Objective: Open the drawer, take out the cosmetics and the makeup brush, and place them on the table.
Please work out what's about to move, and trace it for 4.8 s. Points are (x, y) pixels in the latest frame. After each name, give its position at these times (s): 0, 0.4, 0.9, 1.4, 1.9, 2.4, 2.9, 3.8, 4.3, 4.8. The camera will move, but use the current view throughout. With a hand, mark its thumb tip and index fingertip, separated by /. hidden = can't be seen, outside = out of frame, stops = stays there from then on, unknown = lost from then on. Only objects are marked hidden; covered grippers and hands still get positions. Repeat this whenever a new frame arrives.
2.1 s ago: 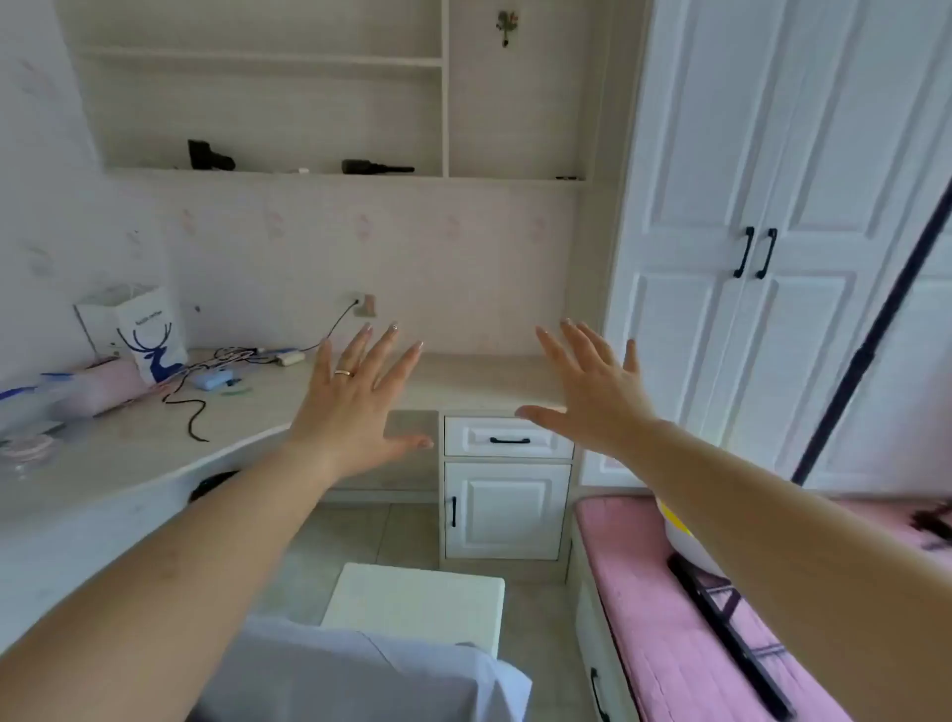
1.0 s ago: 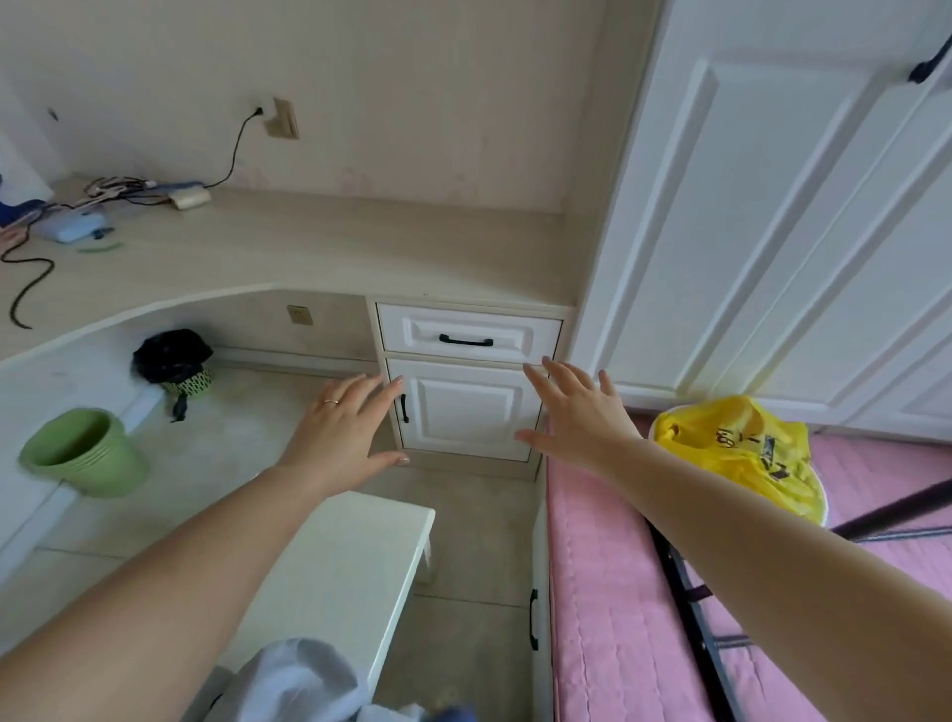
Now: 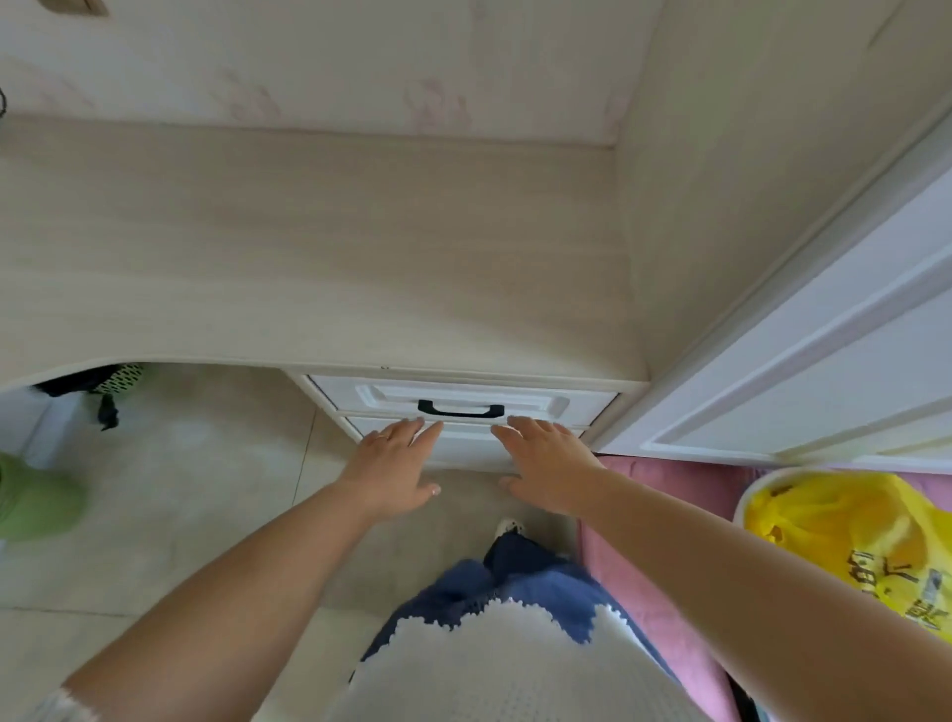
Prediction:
white drawer with black handle: (461, 402) (461, 402) (449, 405) (443, 422) (427, 497) (381, 542) (378, 553) (435, 519) stops
pink lip gloss tube: hidden hidden hidden hidden (270, 594) (270, 594) (270, 594) (270, 594) (340, 565) (186, 475)
light blue cosmetic bottle: hidden hidden hidden hidden hidden hidden (402, 572) (402, 572) (459, 550) (346, 433)
left hand: (440, 478)/(437, 412) (434, 452)/(438, 395) (426, 467)/(440, 414) (422, 480)/(442, 442) (387, 594)/(426, 554) (372, 599)/(400, 538) (362, 587)/(377, 566) (394, 519)/(421, 495) (397, 511)/(408, 512) (308, 406)/(315, 396)
right hand: (501, 473)/(492, 417) (483, 443)/(482, 407) (463, 458)/(468, 417) (451, 481)/(462, 444) (449, 587)/(458, 546) (417, 589)/(441, 552) (404, 589)/(431, 541) (480, 544)/(489, 505) (506, 542)/(512, 523) (398, 406)/(404, 387)

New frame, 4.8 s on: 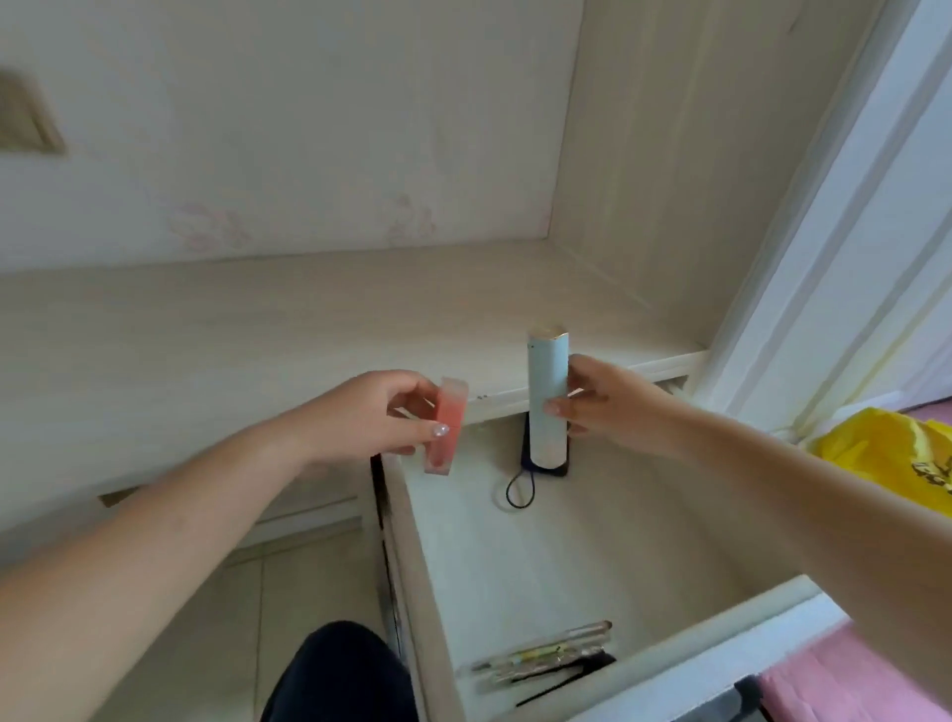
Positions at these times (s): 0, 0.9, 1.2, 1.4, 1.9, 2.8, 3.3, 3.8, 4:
pink lip gloss tube: (445, 426) (5, 304) (31, 293) (49, 295) (63, 299) stops
light blue cosmetic bottle: (547, 399) (134, 274) (127, 270) stops
slim gold eyebrow pencil: (543, 657) (543, 657) (543, 657) (543, 657) (543, 657) (543, 657) (543, 657) (536, 660) (558, 636)
thin pink makeup brush: (538, 645) (538, 645) (538, 645) (538, 645) (538, 645) (538, 645) (538, 645) (550, 643) (579, 623)
left hand: (444, 430)/(453, 410) (43, 324)/(38, 301) (42, 306)/(53, 281) (52, 303)/(64, 277) outside (544, 525)/(557, 504) (526, 618)/(545, 617) (505, 622)/(506, 626) (538, 623)/(548, 617)
right hand: (542, 406)/(536, 386) (133, 277)/(143, 271) (118, 268)/(129, 261) (104, 267)/(118, 258) (146, 261)/(151, 231) (543, 508)/(531, 499) (566, 620)/(565, 612) (576, 622)/(573, 603) (581, 617)/(581, 602)

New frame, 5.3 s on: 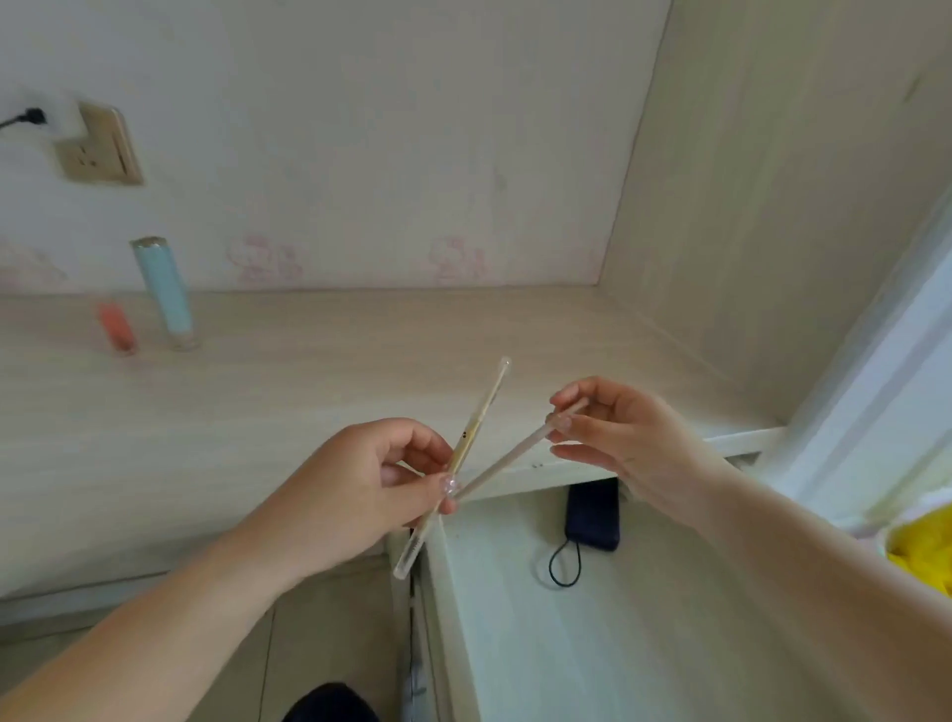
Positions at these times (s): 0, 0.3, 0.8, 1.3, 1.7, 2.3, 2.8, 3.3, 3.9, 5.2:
slim gold eyebrow pencil: (455, 462) (301, 357) (238, 348) (249, 350) (252, 345) stops
thin pink makeup brush: (518, 451) (367, 375) (307, 357) (299, 355) (309, 352) (294, 328) stops
silver patterned makeup pen: outside outside outside outside outside outside outside outside outside (327, 340)
black powder brush: outside outside outside outside outside outside outside outside outside (405, 342)
left hand: (455, 479)/(457, 469) (300, 372)/(299, 364) (240, 356)/(250, 345) (258, 348)/(267, 337) (256, 340)/(264, 332) (338, 354)/(342, 332) (587, 576)/(587, 559) outside outside (335, 347)/(323, 351)
right hand: (550, 427)/(552, 411) (387, 310)/(383, 298) (297, 315)/(292, 307) (295, 325)/(285, 320) (294, 322)/(294, 316) (371, 350)/(364, 334) (583, 570)/(581, 555) outside outside (409, 328)/(426, 316)

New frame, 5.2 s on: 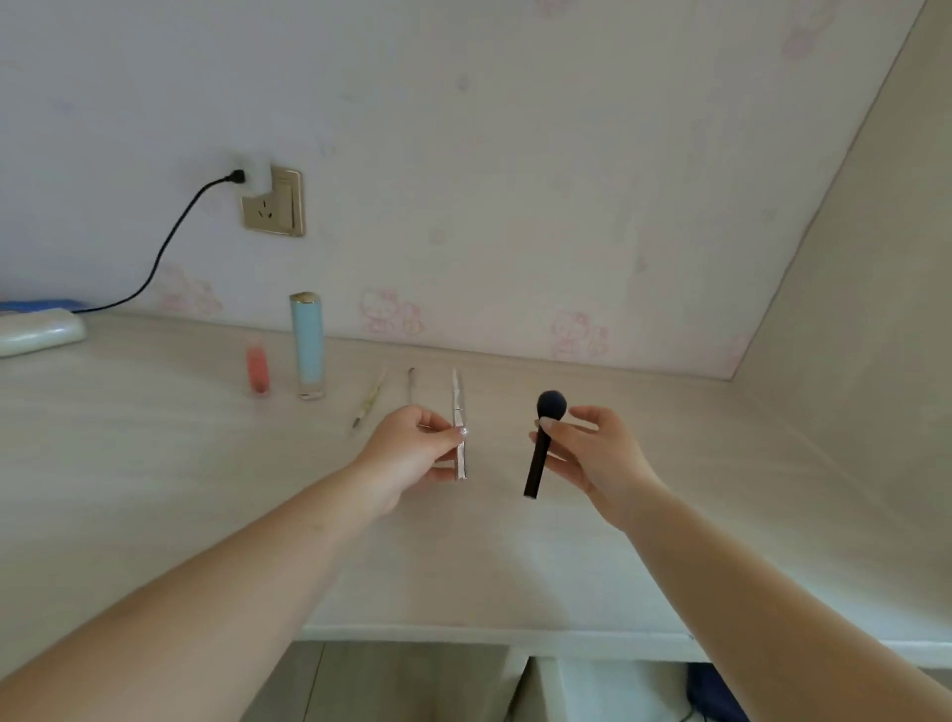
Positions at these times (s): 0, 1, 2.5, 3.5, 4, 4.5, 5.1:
white drawer with black handle: (625, 692) (625, 692) (625, 692) outside outside outside outside
silver patterned makeup pen: (458, 424) (453, 400) (464, 413) stops
black powder brush: (543, 442) (484, 403) (491, 406) stops
left hand: (463, 431)/(450, 434) (453, 410)/(471, 408) outside outside outside outside/(742, 594) (666, 659)/(703, 568)
right hand: (546, 424)/(564, 412) (477, 395)/(478, 380) outside outside outside outside/(763, 588) (718, 667)/(740, 576)

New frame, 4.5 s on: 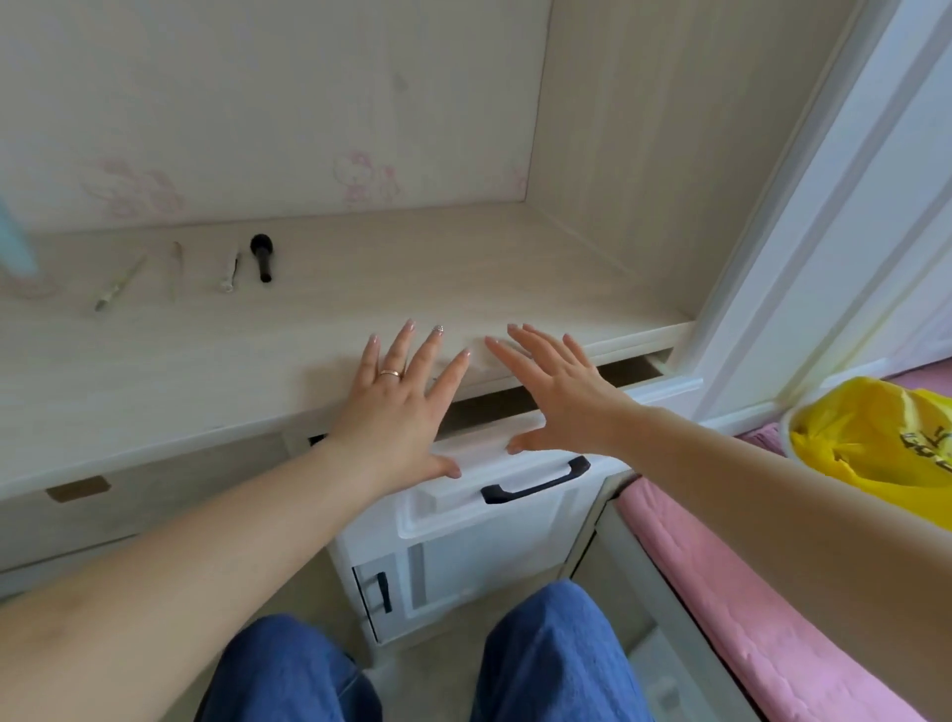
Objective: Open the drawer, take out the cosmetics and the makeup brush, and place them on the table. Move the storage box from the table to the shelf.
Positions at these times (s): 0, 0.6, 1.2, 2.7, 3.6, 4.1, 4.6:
white drawer with black handle: (518, 454) (498, 432) (508, 447) stops
left hand: (472, 459)/(464, 334) (437, 410)/(453, 333) (429, 346)/(427, 320) unknown
right hand: (504, 444)/(491, 331) (485, 407)/(495, 336) (449, 306)/(461, 301) unknown

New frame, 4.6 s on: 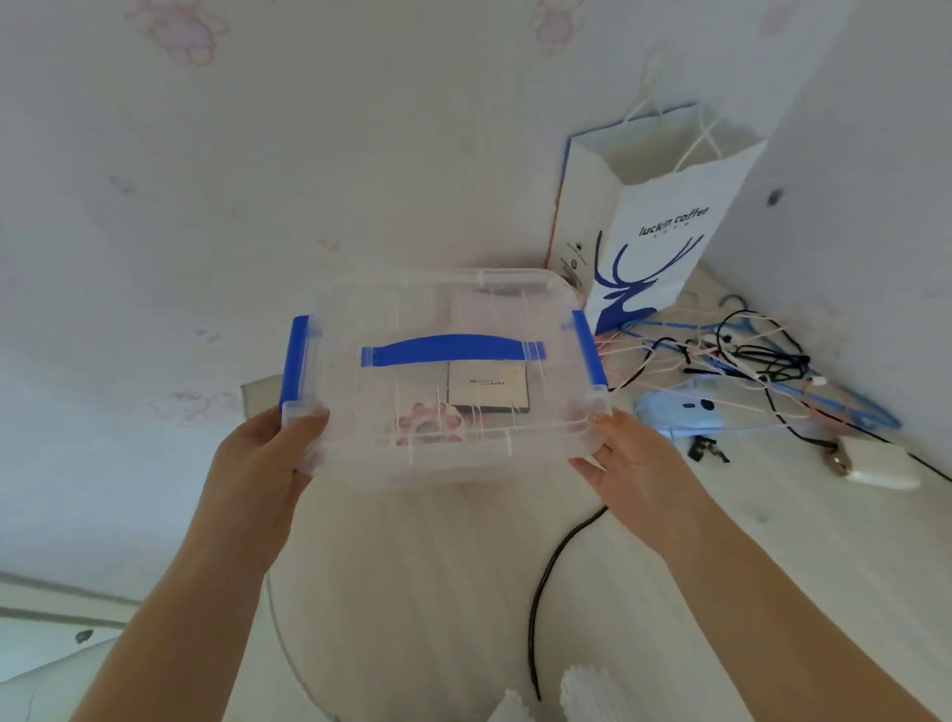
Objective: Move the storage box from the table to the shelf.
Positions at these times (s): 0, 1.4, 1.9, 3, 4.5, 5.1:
clear storage box with blue latches: (446, 390) outside hidden hidden outside outside
left hand: (321, 401)/(329, 393) outside unknown

